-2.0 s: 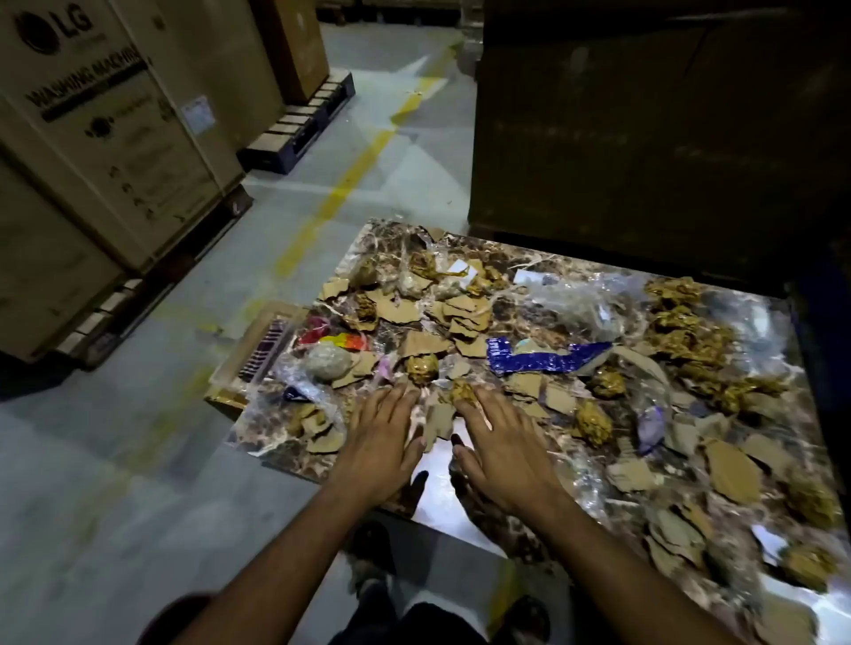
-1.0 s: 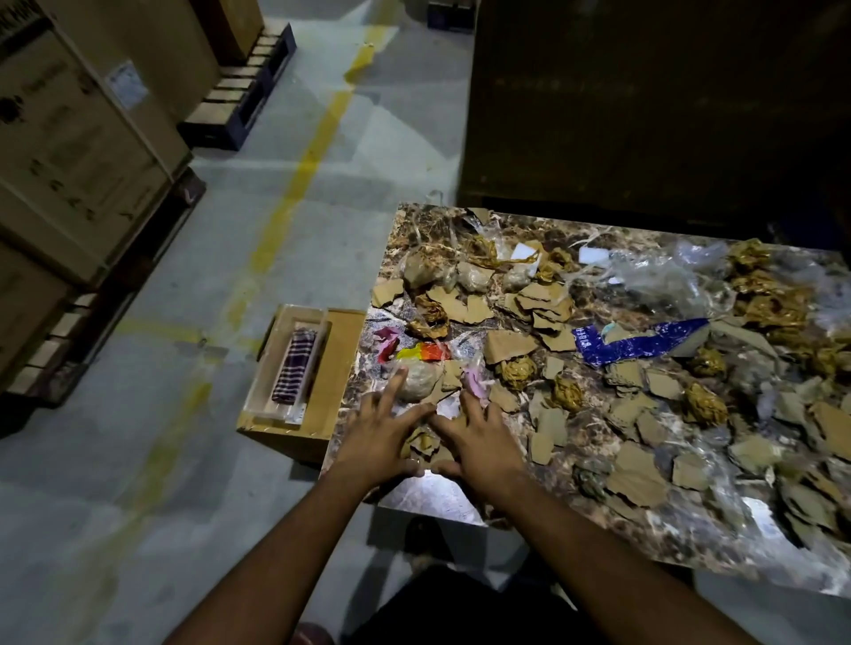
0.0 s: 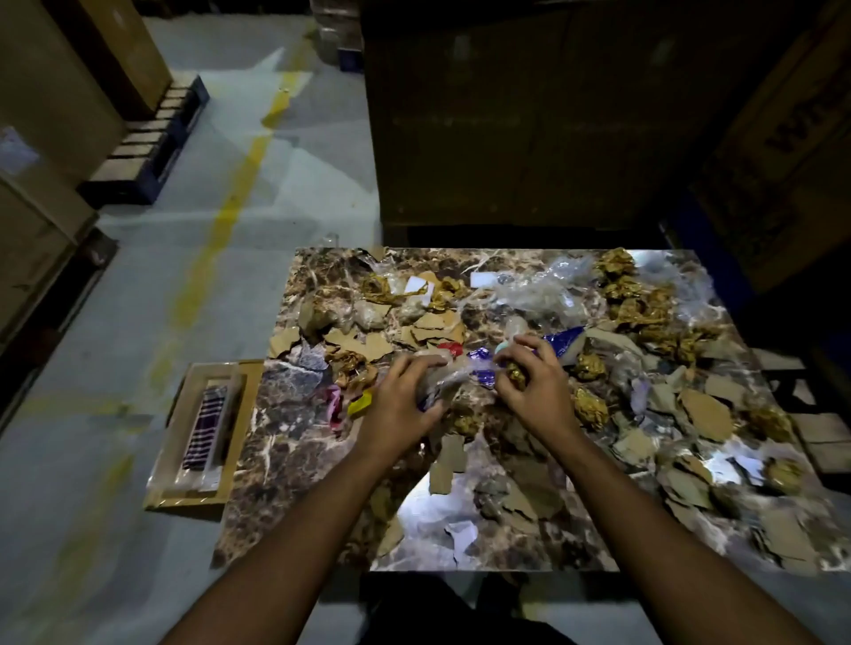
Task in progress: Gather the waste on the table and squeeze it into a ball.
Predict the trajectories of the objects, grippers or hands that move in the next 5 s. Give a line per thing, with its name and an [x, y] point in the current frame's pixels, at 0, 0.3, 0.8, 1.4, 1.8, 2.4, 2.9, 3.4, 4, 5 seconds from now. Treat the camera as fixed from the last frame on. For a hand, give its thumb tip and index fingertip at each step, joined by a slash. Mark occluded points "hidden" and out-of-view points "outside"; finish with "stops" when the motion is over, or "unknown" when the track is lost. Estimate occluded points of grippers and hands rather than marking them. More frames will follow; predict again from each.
pile of cardboard scraps and wrappers: [459, 383] [499, 389] [488, 426] [454, 446] [455, 443] [506, 383] [495, 374] [351, 326] [347, 332] [450, 344]
left hand: [440, 404]/[442, 364] [486, 412]/[499, 367] [445, 469]/[440, 417] [416, 503]/[416, 478] [422, 487]/[430, 457] [493, 402]/[508, 356] [490, 401]/[489, 352] [326, 343]/[314, 306] [329, 310]/[324, 286] [442, 324]/[436, 313]
right hand: [499, 375]/[497, 360] [522, 400]/[520, 373] [544, 453]/[545, 429] [472, 513]/[468, 451] [487, 477]/[473, 456] [524, 405]/[512, 365] [514, 345]/[502, 325] [368, 317]/[363, 293] [336, 302]/[350, 266] [494, 318]/[499, 316]

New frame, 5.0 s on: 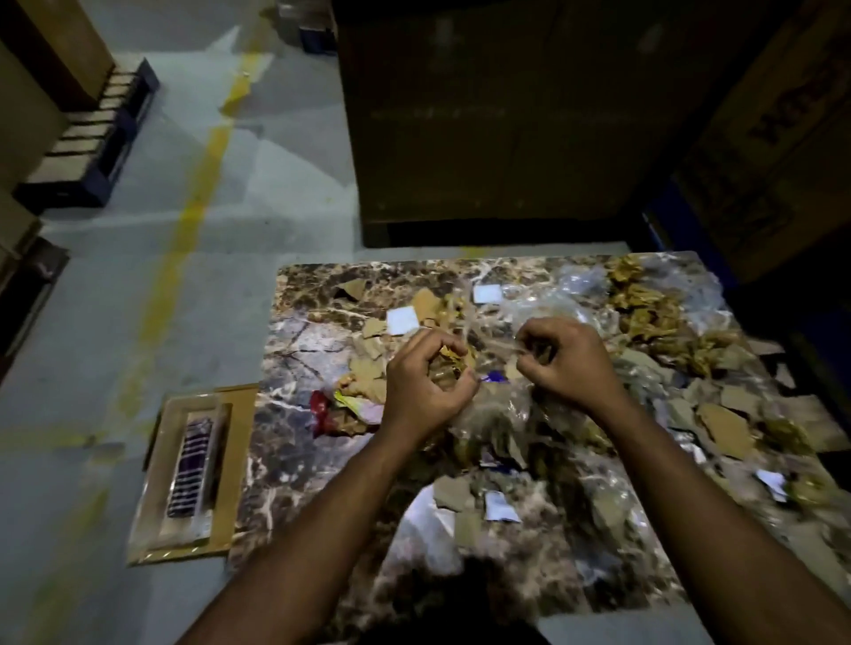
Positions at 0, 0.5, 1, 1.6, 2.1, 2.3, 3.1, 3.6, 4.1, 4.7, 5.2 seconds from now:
pile of cardboard scraps and wrappers: [472, 386] [560, 410] [468, 360] [378, 361] [378, 369] [382, 369] [401, 373] [520, 393] [550, 422] [522, 433] [384, 430]
white foam square: [402, 321] [402, 321] [402, 321] [394, 325] [399, 340] [410, 338] [423, 333] [568, 344] [546, 421] [556, 414] [564, 415]
pink wrapper: [343, 410] [343, 410] [343, 410] [343, 410] [343, 410] [343, 410] [343, 410] [410, 413] [484, 418] [473, 408] [472, 397]
left hand: [465, 366]/[458, 356] [566, 420]/[550, 401] [460, 360]/[454, 338] [371, 325]/[373, 300] [376, 352]/[377, 321] [375, 354]/[376, 328] [380, 353]/[394, 333] [492, 374]/[511, 344] [542, 433]/[547, 382] [481, 428]/[474, 384] [388, 519]/[373, 411]
right hand: [519, 355]/[523, 350] [571, 419]/[564, 378] [492, 336]/[486, 321] [377, 352]/[380, 307] [384, 354]/[386, 329] [397, 347]/[392, 331] [415, 345]/[404, 317] [555, 349]/[550, 323] [546, 444]/[553, 384] [552, 410]/[545, 373] [399, 522]/[384, 435]

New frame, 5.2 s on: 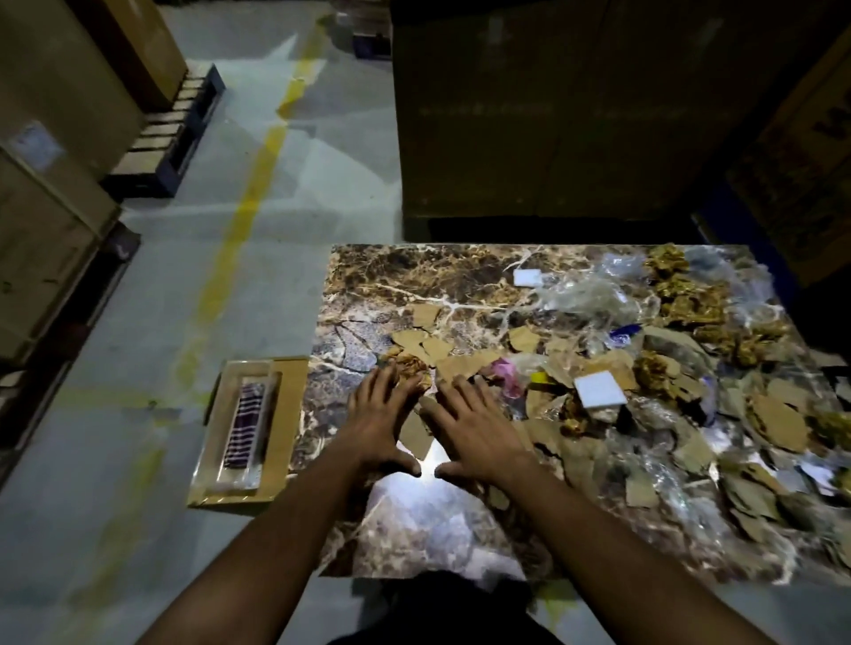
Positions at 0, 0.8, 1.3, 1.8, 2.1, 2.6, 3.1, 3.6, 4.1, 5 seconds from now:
pile of cardboard scraps and wrappers: [425, 392] [420, 363] [424, 362] [537, 310] [605, 346] [618, 378] [593, 390] [597, 381] [608, 381] [611, 377]
white foam square: [600, 390] [600, 390] [600, 390] [601, 392] [602, 393] [604, 395] [598, 392] [573, 383] hidden hidden
pink wrapper: [507, 378] [507, 378] [507, 378] [507, 378] [507, 378] [507, 372] [507, 367] [570, 333] [590, 343] [576, 348]
left hand: [425, 473]/[416, 374] [422, 399]/[414, 327] [424, 377]/[427, 349] [520, 319]/[527, 303] [620, 345]/[621, 306] [579, 358]/[568, 342] [522, 376]/[495, 361] [596, 363]/[577, 339] [616, 376]/[600, 345] [613, 371]/[583, 351]
right hand: [436, 476]/[425, 397] [426, 401]/[420, 322] [417, 380]/[418, 353] [539, 311]/[530, 295] [598, 357]/[594, 315] [643, 389]/[628, 333] [661, 355]/[640, 333] [600, 376]/[582, 354] [600, 399]/[618, 346] [649, 276]/[646, 239]

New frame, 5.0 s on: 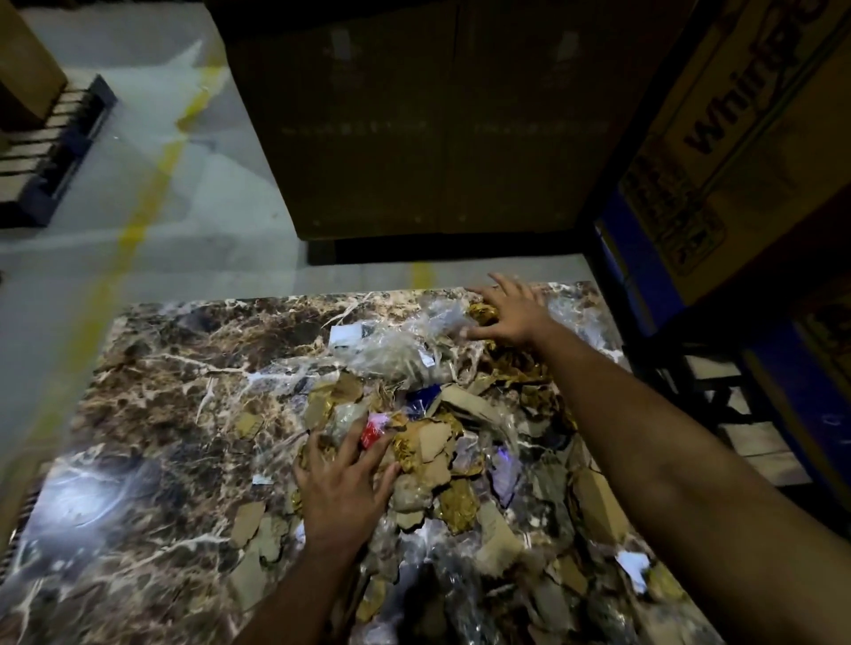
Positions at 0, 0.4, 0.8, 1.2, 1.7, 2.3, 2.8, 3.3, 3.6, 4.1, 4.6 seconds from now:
pile of cardboard scraps and wrappers: [406, 465] [399, 468] [394, 474] [388, 474] [375, 481] [370, 481] [373, 483] [369, 482] [370, 476] [376, 486] [419, 510]
blue wrapper: [423, 398] [423, 398] hidden hidden hidden hidden hidden hidden hidden [427, 447] [447, 526]
clear plastic film: [395, 351] [389, 355] [367, 361] [346, 383] [353, 400] [373, 406] [352, 399] [370, 403] [377, 390] [385, 393] [384, 394]
crumpled brown tape bunch: [503, 339] [490, 366] [495, 408] [487, 435] [484, 450] stops
pink wrapper: [374, 428] [373, 429] [372, 431] [363, 442] hidden hidden hidden hidden hidden hidden hidden
left hand: [400, 461]/[384, 430] [398, 464]/[383, 428] [397, 465]/[382, 428] [392, 469]/[377, 442] [380, 476]/[340, 440] [398, 496]/[348, 435] [396, 492]/[345, 431] [388, 533]/[360, 435] [403, 540]/[373, 434] [394, 526]/[390, 443] [404, 527]/[392, 451]
right hand: [460, 334]/[469, 286] [453, 373]/[459, 334] [429, 394]/[422, 372] [378, 448]/[384, 412] [363, 502]/[364, 472] [376, 469]/[373, 461] [336, 482]/[369, 408] [361, 488]/[369, 443] [350, 515]/[373, 419] [371, 496]/[386, 424] [561, 576]/[576, 536]

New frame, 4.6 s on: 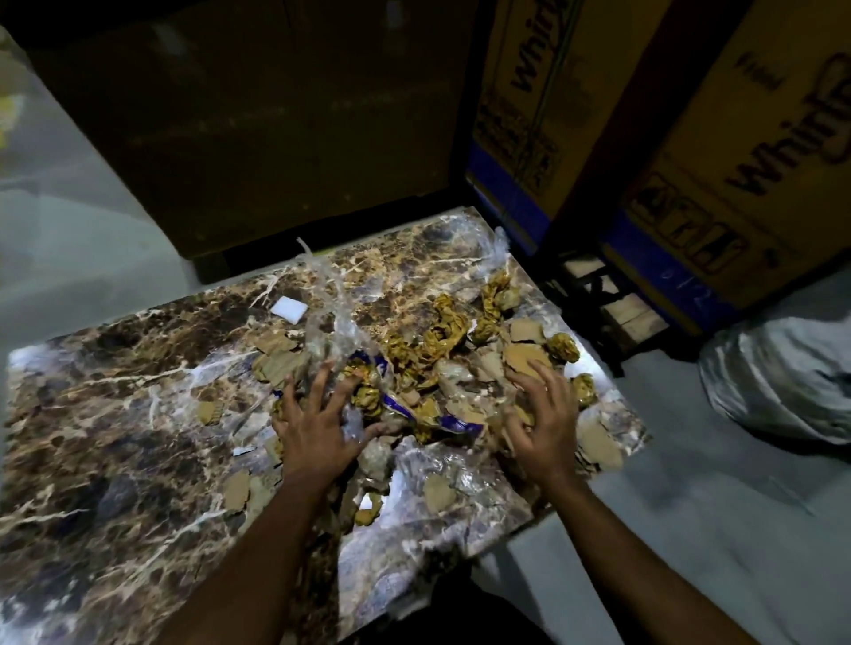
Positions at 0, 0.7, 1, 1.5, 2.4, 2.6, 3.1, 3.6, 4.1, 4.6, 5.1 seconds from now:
pile of cardboard scraps and wrappers: [392, 406] [399, 405] [387, 404] [363, 403] [323, 406] [323, 401] [330, 398] [346, 385] [356, 396] [363, 393] [362, 382]
blue wrapper: [419, 410] [419, 410] [413, 420] [386, 416] hidden hidden hidden hidden hidden hidden hidden
clear plastic film: [332, 326] [330, 327] [331, 323] [332, 321] [268, 368] [270, 362] [280, 340] [297, 338] [299, 336] [306, 332] [295, 335]
crumpled brown tape bunch: [432, 335] [432, 335] [432, 335] [398, 313] [331, 304] stops
large rounded cardboard piece: [527, 359] [492, 355] [462, 345] [438, 348] [430, 349] [430, 349] [430, 349] [430, 349] [430, 349] [430, 349] [400, 347]
brown tape ball: [562, 348] [562, 348] [562, 348] [562, 348] [562, 348] [562, 348] [562, 348] [562, 348] [531, 328] [501, 309] hidden
brown tape ball: [582, 390] [511, 400] hidden hidden hidden hidden hidden hidden hidden hidden hidden
left hand: [385, 422]/[355, 377] [383, 425]/[355, 378] [383, 423]/[354, 377] [368, 424]/[352, 378] [368, 446]/[304, 373] [340, 428]/[300, 371] [356, 377]/[336, 335] [377, 396]/[354, 348] stops
right hand: [510, 402]/[511, 373] [492, 404]/[504, 374] [442, 405]/[451, 375] [395, 376]/[404, 350] [313, 405]/[314, 372] [311, 404]/[316, 373] [320, 419]/[331, 320] [364, 329]/[381, 298] [538, 315]/[546, 288] [484, 289]/[482, 262] [395, 340]/[382, 317]

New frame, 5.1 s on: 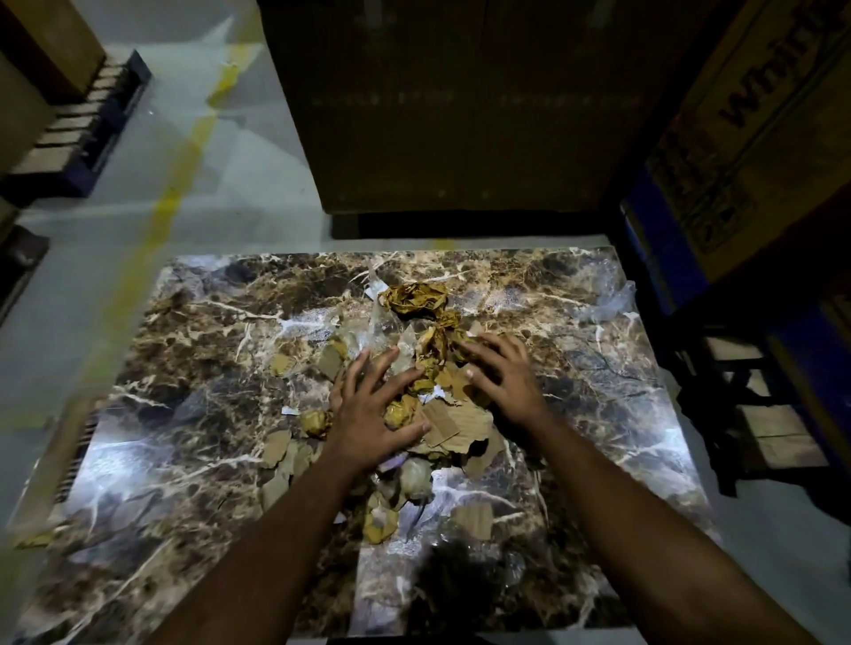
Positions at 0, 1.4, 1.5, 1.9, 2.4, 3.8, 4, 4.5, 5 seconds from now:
pile of cardboard scraps and wrappers: [419, 399] [414, 388] [410, 383] [400, 401] [404, 389] [396, 406] [390, 418] [388, 422] [386, 411]
white foam square: [376, 289] [376, 289] [376, 289] [335, 313] stops
clear plastic film: [372, 330] [372, 333] [375, 334] [369, 340] [372, 322] [405, 317] [408, 321] [407, 317] [412, 315]
crumpled brown tape bunch: [422, 306] [425, 307] [419, 310] [417, 336] [424, 320] [445, 351] [448, 353] [446, 348] [449, 342]
left hand: [430, 424]/[419, 363] [428, 423]/[418, 364] [428, 424]/[418, 363] [427, 422]/[415, 363] [435, 421]/[421, 355] [328, 409]/[308, 382] [276, 449]/[257, 421] [322, 474]/[288, 445] [343, 492]/[305, 464]
right hand: [468, 369]/[465, 338] [435, 276]/[431, 259] [411, 269]/[405, 258] [368, 288]/[354, 300] [422, 248]/[408, 254] [486, 371]/[484, 343] [543, 423]/[554, 394] [500, 467]/[548, 451] [417, 492]/[466, 476]

